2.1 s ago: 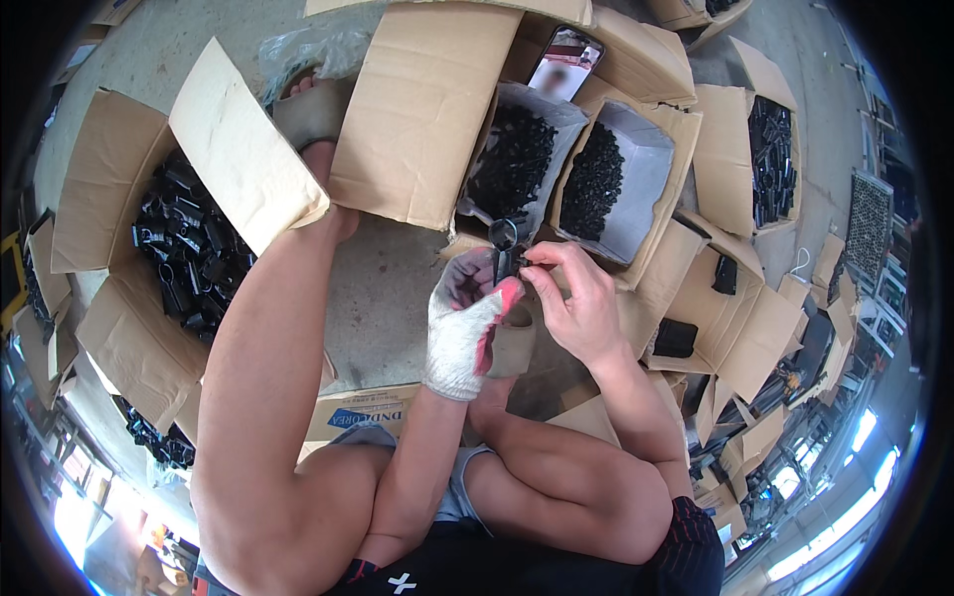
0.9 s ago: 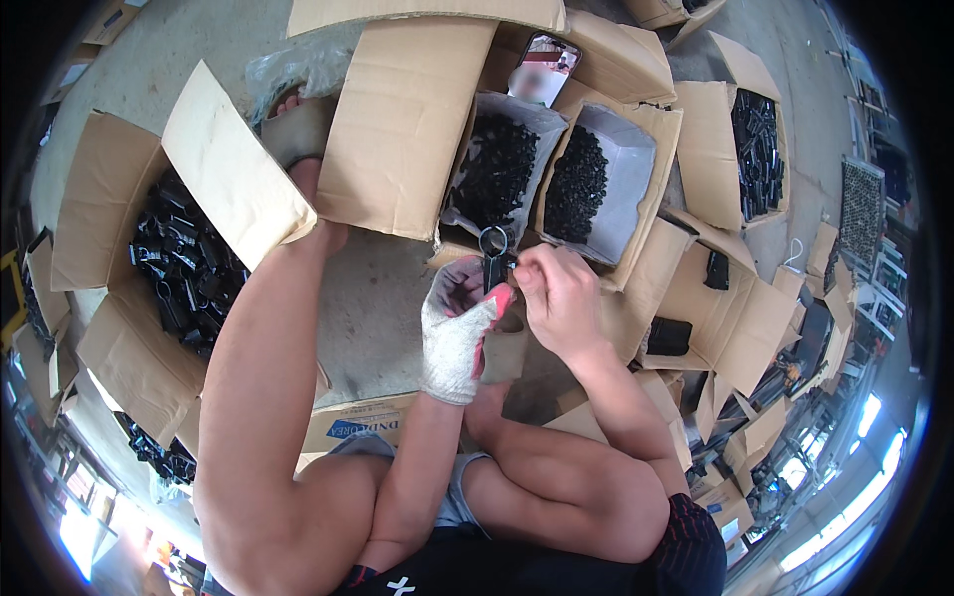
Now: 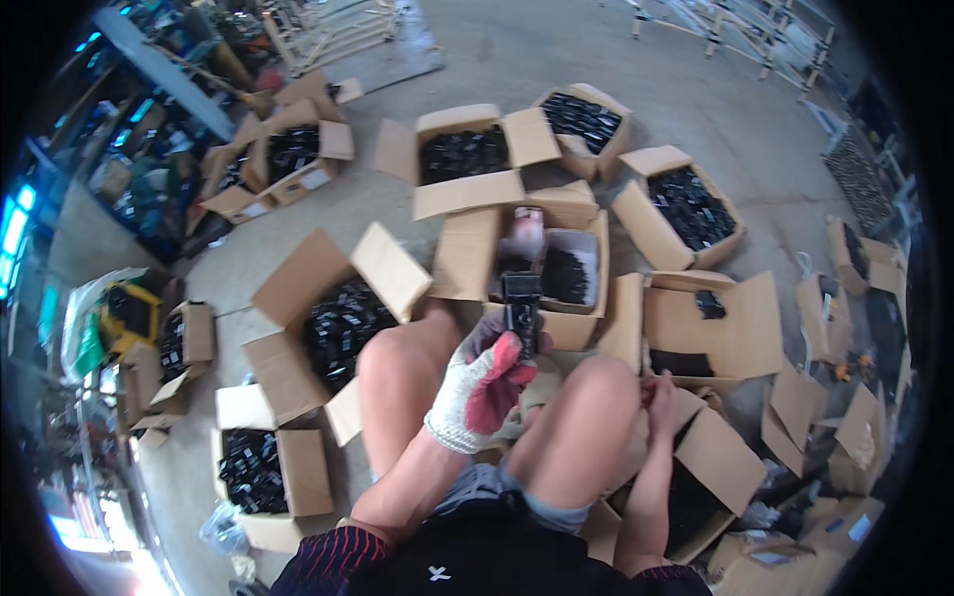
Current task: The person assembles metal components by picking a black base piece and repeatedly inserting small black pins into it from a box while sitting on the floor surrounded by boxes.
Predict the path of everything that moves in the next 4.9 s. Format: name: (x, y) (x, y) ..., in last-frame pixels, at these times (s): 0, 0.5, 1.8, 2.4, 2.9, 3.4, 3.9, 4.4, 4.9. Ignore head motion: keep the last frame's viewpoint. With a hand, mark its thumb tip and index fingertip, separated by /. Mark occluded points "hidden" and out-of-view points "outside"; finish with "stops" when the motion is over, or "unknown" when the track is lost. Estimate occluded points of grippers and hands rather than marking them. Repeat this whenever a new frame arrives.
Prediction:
black metal ring clamp: (522, 307) (299, 276) hidden hidden hidden hidden hidden hidden hidden
black metal ring clamp: hidden hidden (558, 289) (505, 308) (507, 303) (506, 302) (483, 287) stops
left hand: (508, 342)/(522, 317) (280, 288)/(308, 264) (532, 295)/(534, 253) (500, 321)/(504, 309) (496, 324)/(501, 298) (503, 325)/(504, 292) (485, 287)/(479, 276) stops
right hand: (666, 370)/(644, 388) (666, 349)/(651, 364) (560, 292)/(564, 283) (511, 303)/(514, 295) (509, 304)/(512, 287) (509, 302)/(513, 293) (510, 280)/(507, 280) stops

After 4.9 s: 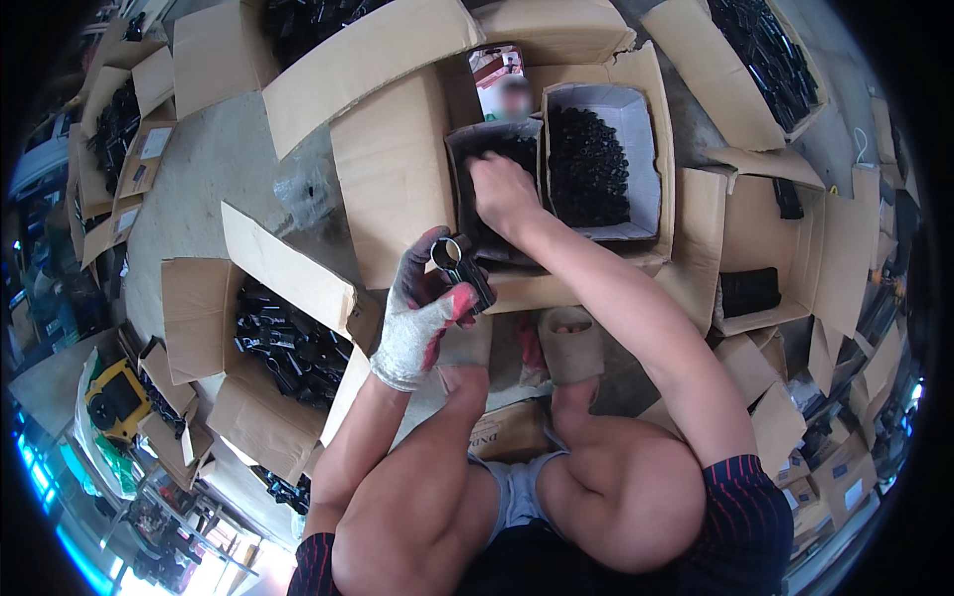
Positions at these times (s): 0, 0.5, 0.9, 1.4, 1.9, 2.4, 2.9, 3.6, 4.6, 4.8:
black metal ring clamp: (461, 271) (462, 271) (464, 254) (467, 255) (487, 254) (481, 254) (476, 255) (493, 229) (490, 232) (511, 230)
left hand: (468, 290)/(442, 232) (471, 287)/(442, 231) (469, 280)/(436, 219) (485, 282)/(442, 225) (491, 300)/(455, 218) (478, 274)/(484, 254) (477, 279)/(481, 252) (505, 261)/(485, 233) (513, 261)/(483, 233) (530, 270)/(497, 231)
right hand: (485, 182)/(477, 175) (483, 191)/(476, 180) (496, 247)/(500, 242) (488, 261)/(491, 261) (490, 264)/(505, 227) (593, 152)/(598, 143) (594, 154)/(597, 144) (523, 242)/(521, 226) (515, 239)/(521, 234) (528, 233)/(537, 241)

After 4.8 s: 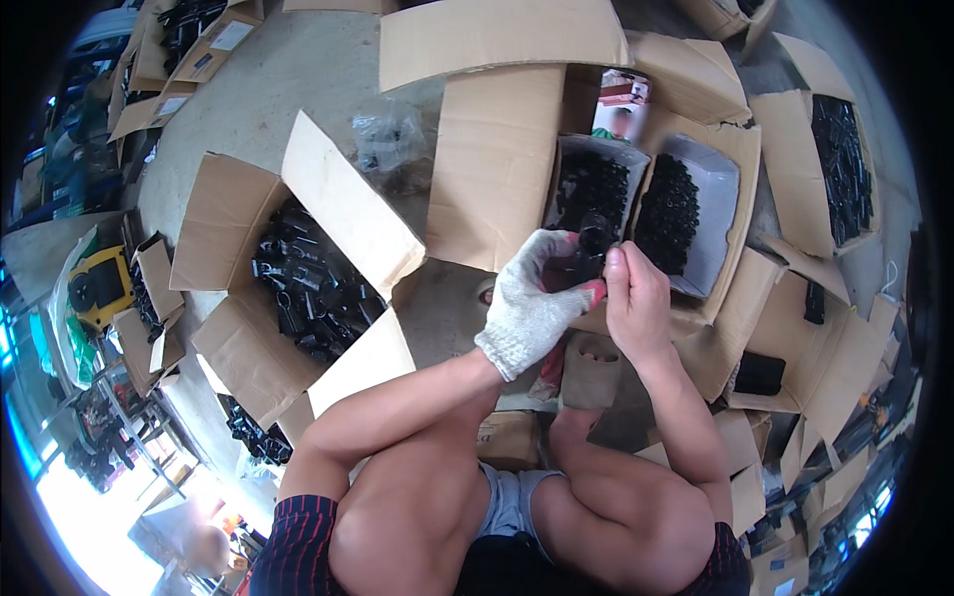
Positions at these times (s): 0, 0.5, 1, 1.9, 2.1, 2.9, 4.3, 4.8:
black metal ring clamp: (592, 247) (592, 248) (570, 251) hidden hidden hidden hidden hidden
black metal ring clamp: hidden hidden hidden (816, 306) (808, 298) (637, 319) (588, 305) (583, 307)
left hand: (599, 291)/(577, 244) (598, 284)/(574, 235) (575, 280)/(557, 236) (339, 325)/(331, 285) (314, 318)/(312, 289) (597, 351)/(626, 265) (568, 355)/(578, 274) (570, 350)/(571, 274)
right hand: (606, 256)/(608, 266) (611, 260)/(614, 257) (586, 267)/(592, 262) (817, 307)/(824, 304) (803, 302)/(812, 298) (655, 323)/(653, 311) (588, 309)/(599, 283) (583, 318)/(596, 284)

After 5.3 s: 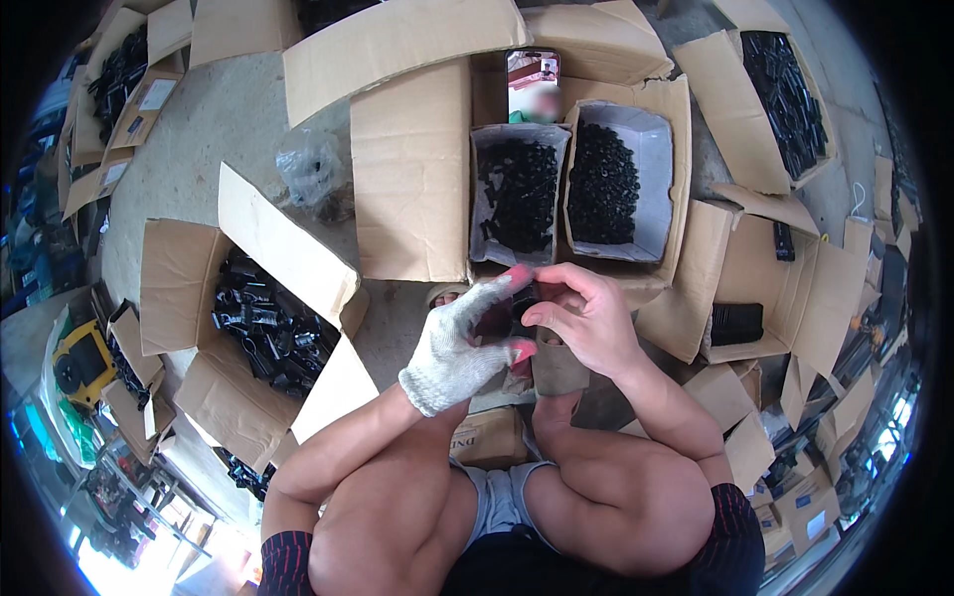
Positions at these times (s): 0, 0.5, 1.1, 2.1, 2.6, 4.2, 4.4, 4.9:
black metal ring clamp: (525, 304) (491, 305) (478, 289) (501, 287) (523, 275) (528, 266) stops
left hand: (526, 353)/(516, 271) (499, 335)/(483, 267) (485, 315)/(469, 248) (512, 319)/(488, 241) (522, 308)/(511, 235) (522, 292)/(518, 272) stops
right hand: (522, 314)/(528, 284) (521, 162)/(523, 155) (510, 166)/(510, 156) (523, 288)/(523, 279) (523, 287)/(524, 273) (545, 284)/(544, 264) stops

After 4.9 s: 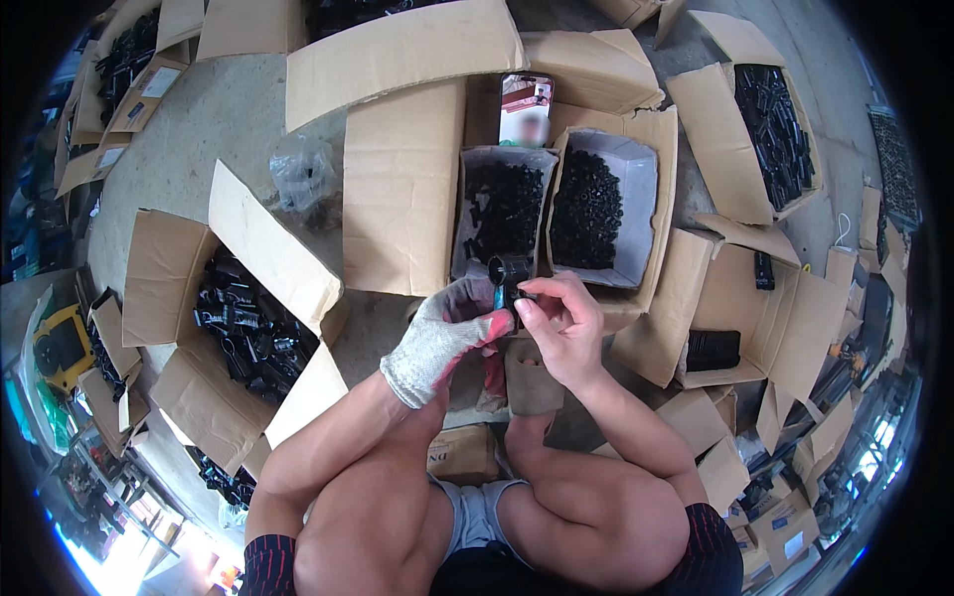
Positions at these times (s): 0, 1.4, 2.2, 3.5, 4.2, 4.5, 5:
black metal ring clamp: (507, 286) (489, 286) (473, 283) (457, 294) hidden hidden hidden
black metal ring clamp: hidden hidden hidden hidden (752, 265) (752, 290) (531, 316)
left hand: (505, 316)/(501, 295) (501, 318)/(481, 278) (485, 313)/(470, 277) (445, 311)/(443, 285) (211, 335)/(223, 327) (239, 356)/(227, 338) (534, 348)/(537, 287)
right hand: (518, 307)/(523, 290) (512, 295)/(528, 296) (502, 301)/(518, 300) (669, 287)/(654, 293) (752, 273)/(760, 272) (749, 293)/(755, 290) (541, 307)/(544, 299)

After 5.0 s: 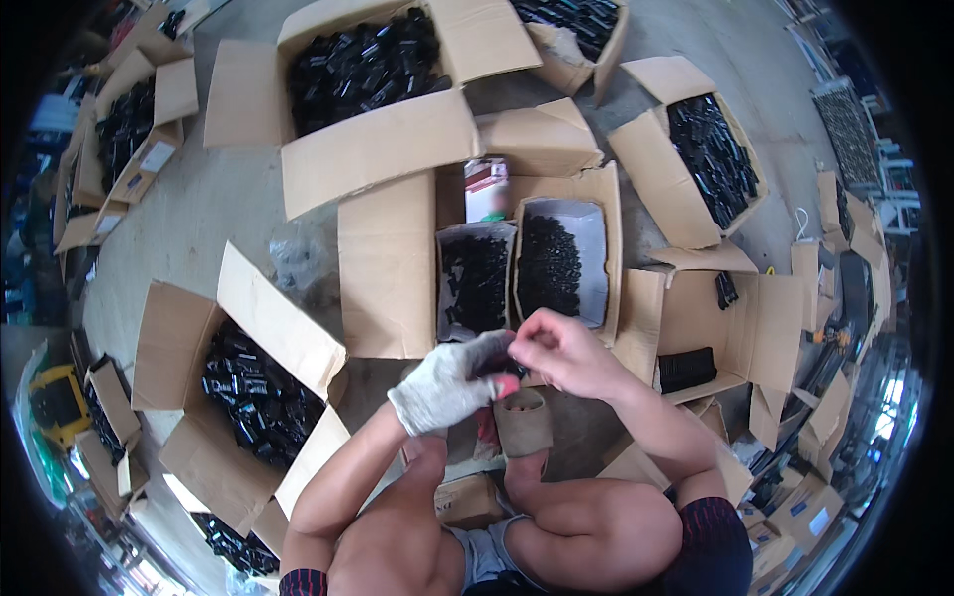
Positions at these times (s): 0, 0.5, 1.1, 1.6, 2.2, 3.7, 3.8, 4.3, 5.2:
black metal ring clamp: (507, 362) (479, 355) (482, 351) (489, 355) (475, 360) (485, 366) (488, 370) (493, 376) (470, 382)
left hand: (512, 387)/(509, 338) (475, 374)/(469, 338) (478, 380)/(472, 331) (486, 390)/(471, 325) (478, 402)/(470, 336) (484, 406)/(459, 338) (484, 409)/(460, 339) (481, 407)/(473, 352) (474, 415)/(467, 366)
right hand: (514, 353)/(516, 347) (488, 357)/(490, 325) (482, 360)/(491, 322) (486, 359)/(495, 326) (477, 375)/(480, 336) (487, 394)/(485, 342) (489, 396)/(488, 341) (492, 400)/(492, 345) (472, 402)/(468, 346)

